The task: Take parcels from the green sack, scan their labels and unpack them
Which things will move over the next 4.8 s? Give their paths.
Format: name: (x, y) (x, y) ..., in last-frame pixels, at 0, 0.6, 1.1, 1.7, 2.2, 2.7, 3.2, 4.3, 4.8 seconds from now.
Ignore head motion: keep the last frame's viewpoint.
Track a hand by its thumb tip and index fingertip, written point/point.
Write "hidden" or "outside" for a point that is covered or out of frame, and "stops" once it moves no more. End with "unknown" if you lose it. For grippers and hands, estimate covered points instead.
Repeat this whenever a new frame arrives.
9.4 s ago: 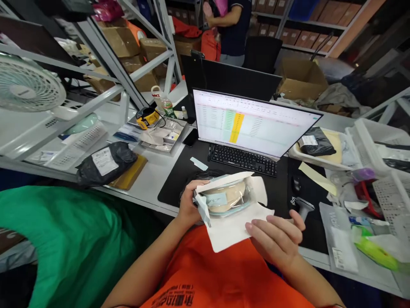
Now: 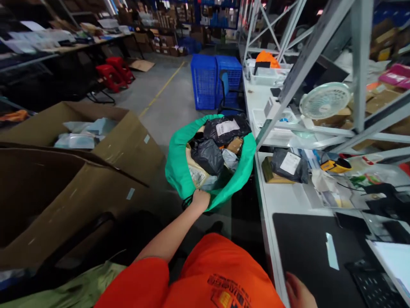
small black plastic parcel: (208, 156) (205, 154) (210, 166) (217, 180) (221, 180) stops
yellow padded mailer with handwritten number: (197, 172) (188, 164) (196, 159) (193, 159) (206, 124) (288, 180) (344, 252) hidden (291, 215)
left hand: (214, 198)/(211, 197) (188, 176)/(172, 167) (190, 170)/(195, 158) (187, 161)/(189, 160) (190, 125)/(183, 118) (268, 165)/(266, 158) (276, 211)/(270, 204) unknown
right hand: (286, 277)/(280, 276) (203, 170)/(209, 151) unknown

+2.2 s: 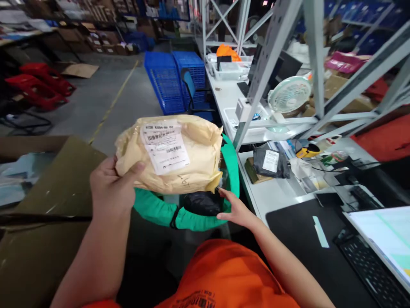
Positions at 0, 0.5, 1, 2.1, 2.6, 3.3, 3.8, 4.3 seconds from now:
yellow padded mailer with handwritten number: (172, 154) (277, 189) (340, 245) hidden (285, 214) (299, 224) stops
white poly mailer with red print: (213, 173) (213, 173) (213, 173) (213, 173) (213, 173) (213, 173) (213, 173) (207, 184)
left hand: (149, 163)/(138, 154) (256, 181)/(251, 173) (271, 217)/(263, 210) unknown
right hand: (218, 217)/(219, 189) (307, 228)/(302, 217) outside/(396, 282) (354, 275)/(345, 269) (319, 302)/(311, 295) (311, 289)/(308, 292) (298, 271)/(293, 271) (283, 258)/(279, 257)

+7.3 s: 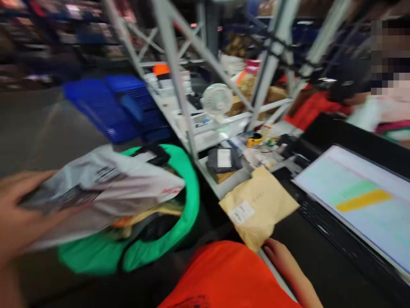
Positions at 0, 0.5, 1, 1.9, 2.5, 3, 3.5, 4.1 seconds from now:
white poly mailer with red print: hidden hidden (218, 196) (223, 154) stops
black plastic parcel with white label: (151, 155) (151, 155) (151, 155) (151, 155) (137, 164) (131, 159) (223, 192) (253, 192)

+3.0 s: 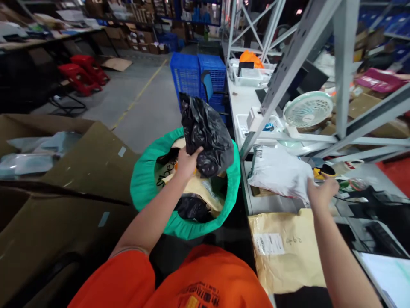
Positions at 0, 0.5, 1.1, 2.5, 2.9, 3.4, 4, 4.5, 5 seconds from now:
black plastic parcel with white label: (207, 137) (307, 229) (339, 249) (340, 269) (334, 258) (312, 251) (306, 255) stops
yellow padded mailer with orange tape: (200, 188) (200, 188) (200, 188) (200, 188) (200, 188) (200, 188) (200, 188) (186, 185) (216, 190)
left hand: (204, 147)/(200, 145) (265, 219)/(260, 208) (291, 245)/(282, 225) (281, 231)/(283, 228) (277, 257)/(280, 241) (258, 246)/(261, 235) (195, 192)/(199, 191) (190, 180)/(190, 186) (178, 152)/(182, 148)
right hand: (306, 179)/(318, 175) (288, 242)/(288, 231) (317, 287)/(321, 280) (327, 286)/(317, 277) (334, 251)/(325, 243) (275, 230)/(286, 220) (289, 260)/(293, 251) (280, 248)/(280, 236) (273, 251)/(297, 225)

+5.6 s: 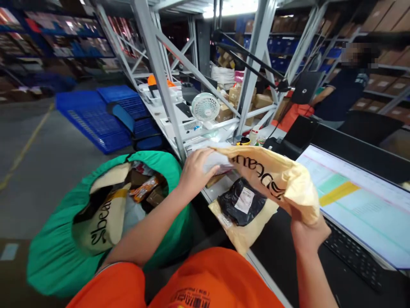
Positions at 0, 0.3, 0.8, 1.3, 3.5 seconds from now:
yellow padded mailer with orange tape: (266, 175) (253, 186) stops
yellow padded mailer with black logo and tape: (102, 222) (102, 222) (102, 222) (102, 222) (245, 190)
left hand: (218, 165)/(215, 152) (222, 193)/(223, 188) (224, 217)/(225, 207) (190, 218)/(192, 210) (182, 195)/(182, 192)
right hand: (289, 205)/(296, 204) (261, 217)/(256, 204) (230, 197)/(234, 182) (229, 194)/(233, 184) (252, 197)/(267, 191)

